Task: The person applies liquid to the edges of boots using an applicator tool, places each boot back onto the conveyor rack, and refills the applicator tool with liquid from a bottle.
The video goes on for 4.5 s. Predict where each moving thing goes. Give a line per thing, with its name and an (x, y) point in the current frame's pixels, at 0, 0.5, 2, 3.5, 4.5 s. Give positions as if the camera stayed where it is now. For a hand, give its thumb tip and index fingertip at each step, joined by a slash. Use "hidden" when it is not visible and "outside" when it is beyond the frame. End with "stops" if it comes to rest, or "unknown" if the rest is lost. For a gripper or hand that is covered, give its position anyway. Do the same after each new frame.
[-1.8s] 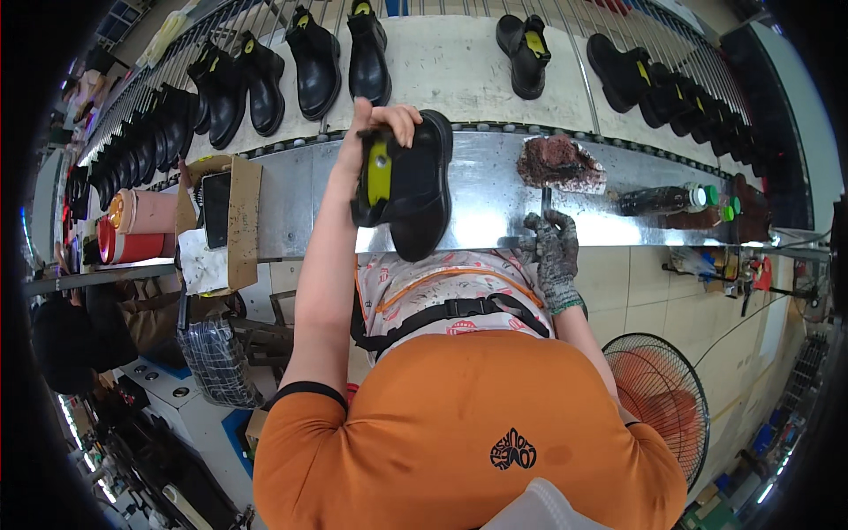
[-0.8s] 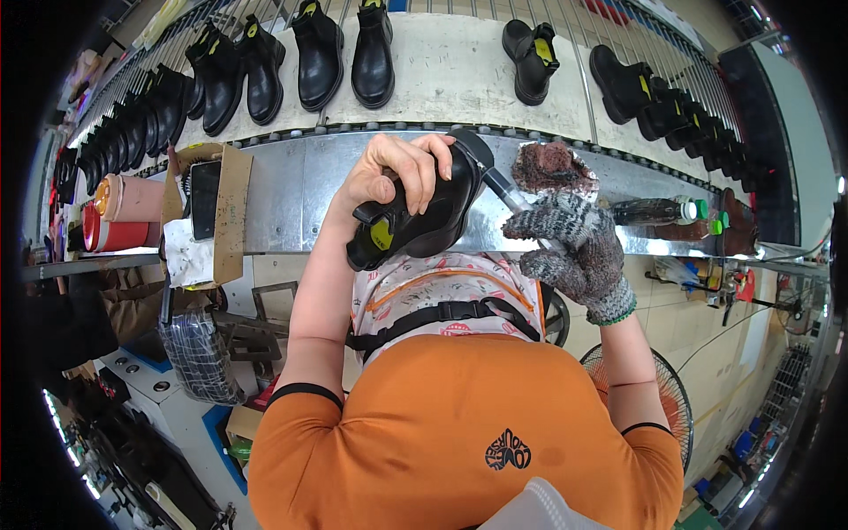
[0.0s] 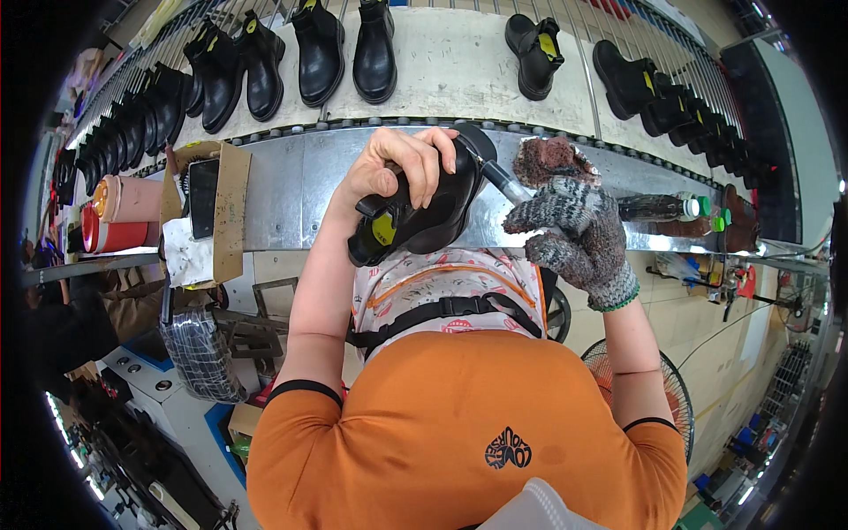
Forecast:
black ankle boot: (429, 199) (397, 176) (372, 157) (416, 187) (426, 194)
syringe-like applicator tool: (506, 184) (473, 170) (464, 205) (495, 185) (492, 226)
left hand: (384, 188)/(410, 204) (324, 134)/(371, 167) (277, 94)/(318, 101) (395, 209)/(351, 191) (420, 246)/(384, 213)
right hand: (521, 247)/(517, 224) (491, 220)/(481, 212) (481, 209)/(475, 215) (496, 197)/(488, 194) (504, 223)/(499, 219)

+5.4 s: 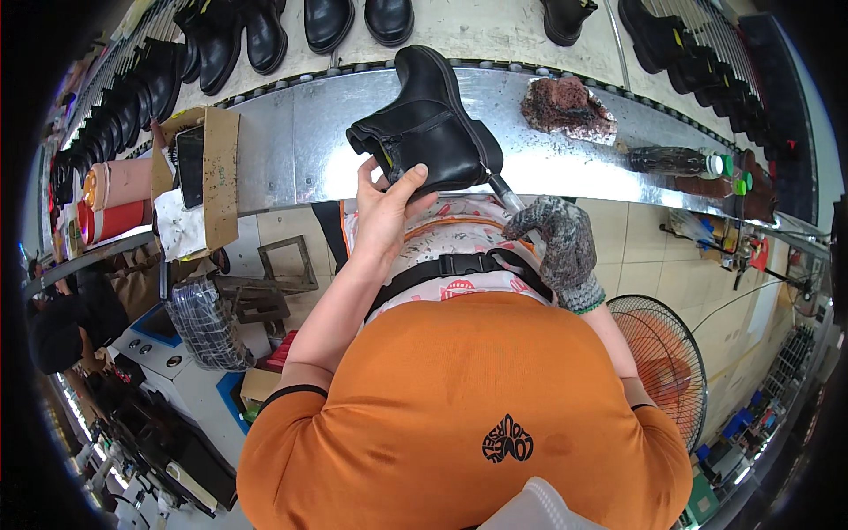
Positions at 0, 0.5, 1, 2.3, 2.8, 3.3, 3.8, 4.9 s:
black ankle boot: (427, 130) (422, 124) (373, 123) (395, 123) (467, 138) (465, 139) (461, 137) (437, 119)
syringe-like applicator tool: (506, 196) (508, 200) (597, 156) (554, 152) (558, 150) (565, 150) (546, 165) (563, 147)
left hand: (421, 166)/(387, 154) (402, 148)/(394, 151) (298, 117)/(300, 123) (365, 140)/(359, 95) (430, 166)/(454, 128) (428, 169)/(449, 131) (429, 173)/(445, 132) (413, 159)/(407, 103)
right hand: (515, 236)/(512, 230) (524, 235)/(516, 237) (592, 173)/(606, 157) (557, 171)/(563, 154) (560, 171)/(559, 161) (581, 193)/(573, 177) (554, 254)/(556, 206) (547, 168)/(563, 150)

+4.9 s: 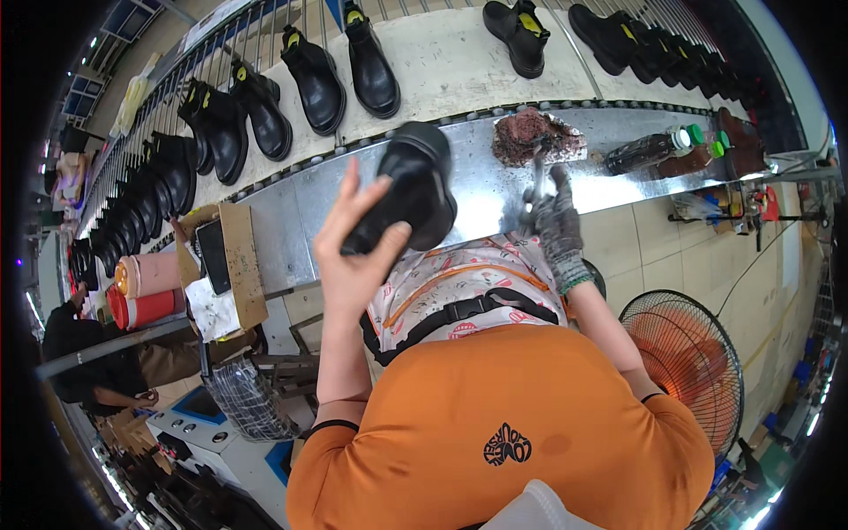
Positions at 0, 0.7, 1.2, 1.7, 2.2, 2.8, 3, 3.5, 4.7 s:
black ankle boot: (408, 189) (363, 223) (414, 83) (442, 52) stops
black ankle boot: (372, 64) (372, 64) (372, 64) (372, 64) (371, 62) (365, 181) (380, 203) (372, 172) (371, 207)
syringe-like applicator tool: (539, 176) (558, 172) (555, 176) (551, 186) (544, 185) (549, 176) (551, 173) (544, 197) (518, 188)
left hand: (399, 226)/(383, 182) (335, 268)/(315, 251) (382, 66)/(361, 69) (400, 46)/(357, 44) (396, 82)/(352, 74) (381, 214)/(351, 193) (379, 242)/(355, 223) (518, 451)/(548, 447) (323, 181)/(353, 202)
right hand: (529, 200)/(541, 179) (540, 181)/(547, 176) (537, 183)/(544, 179) (531, 190)/(539, 187) (526, 190)/(535, 187) (531, 187)/(537, 178) (532, 183)/(542, 176) (534, 209)/(542, 194) (532, 209)/(526, 202)

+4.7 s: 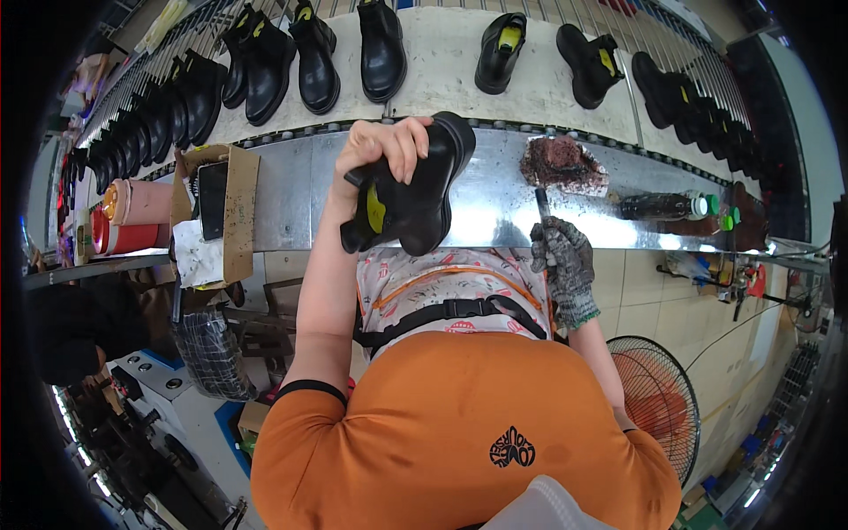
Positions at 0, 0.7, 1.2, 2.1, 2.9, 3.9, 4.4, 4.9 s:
black ankle boot: (411, 188) (416, 194) (415, 193) (367, 169) (359, 164) (388, 161) (391, 183) (420, 204)
syringe-like applicator tool: (543, 207) (492, 183) (491, 181) (423, 175) (443, 206) (495, 208) (499, 194) (493, 199)
left hand: (375, 149)/(394, 179) (375, 179)/(396, 196) (375, 181)/(399, 197) (280, 122)/(319, 148) (282, 107)/(307, 121) (325, 100)/(320, 100) (347, 162)/(308, 162) (395, 230)/(351, 194)
right hand: (552, 230)/(547, 221) (509, 245)/(504, 220) (506, 240)/(496, 220) (433, 215)/(429, 206) (457, 221)/(455, 228) (534, 191)/(503, 206) (501, 203)/(508, 191) (509, 197)/(491, 207)

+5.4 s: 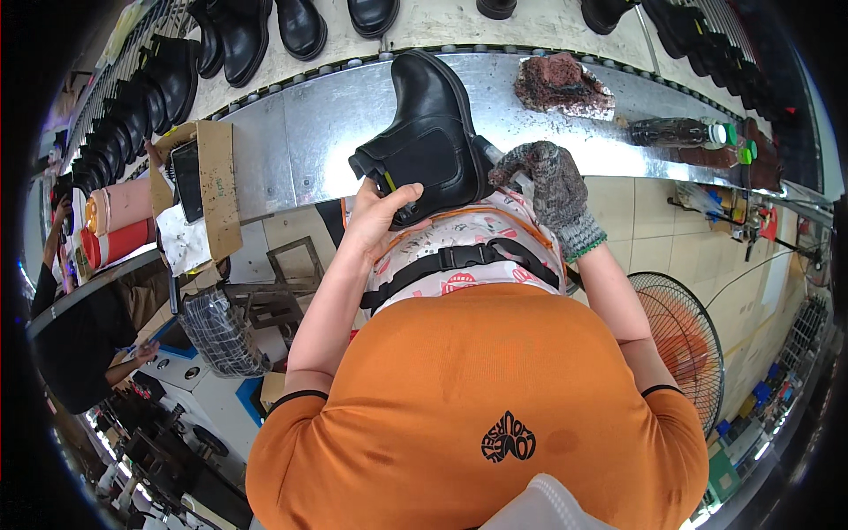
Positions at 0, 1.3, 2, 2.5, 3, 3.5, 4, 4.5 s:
black ankle boot: (427, 143) (433, 109) (431, 87) outside outside stops
black ankle boot: (372, 17) (372, 17) (372, 17) (372, 17) (372, 17) outside (383, 51) (399, 106)
syringe-like applicator tool: (497, 158) (530, 168) (571, 157) (548, 133) (551, 139) (544, 149) (537, 140) (562, 143)
left hand: (420, 184)/(397, 164) (396, 115)/(426, 125) (384, 96)/(417, 98) outside outside outside (385, 54)/(369, 46) (367, 106)/(358, 64)
right hand: (517, 159)/(506, 171) (551, 220)/(536, 208) (575, 183)/(579, 160) (524, 147)/(536, 132) (535, 141)/(534, 141) (523, 154)/(532, 144) (529, 146)/(522, 141) (541, 152)/(561, 133)

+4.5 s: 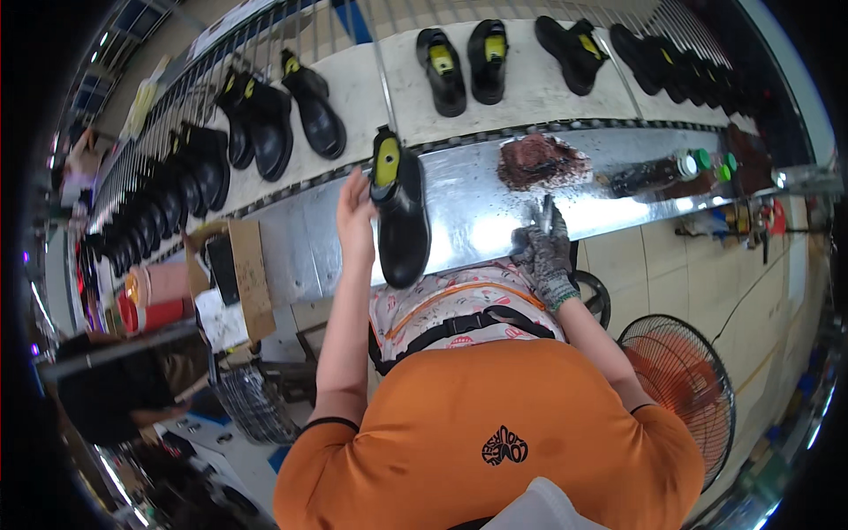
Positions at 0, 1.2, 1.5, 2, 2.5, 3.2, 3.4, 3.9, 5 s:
black ankle boot: (399, 205) (395, 241) (399, 242) (401, 244) (388, 238) (350, 205) (350, 201) (359, 195) (381, 199)
syringe-like applicator tool: (547, 213) (513, 214) (493, 214) (474, 228) (469, 220) (433, 217) (433, 217) (447, 222) (493, 208)
left hand: (371, 209)/(358, 170) (344, 268)/(377, 264) (353, 273)/(383, 266) (356, 285)/(384, 271) (325, 254)/(368, 254) (256, 175)/(299, 197) (258, 167)/(294, 183) (262, 153)/(299, 157) (330, 180)/(309, 178)
right hand: (529, 226)/(546, 203) (530, 239)/(521, 230) (510, 285)/(501, 251) (494, 300)/(484, 263) (490, 279)/(495, 252) (434, 247)/(452, 227) (444, 235)/(452, 242) (456, 231)/(460, 242) (504, 203)/(496, 207)

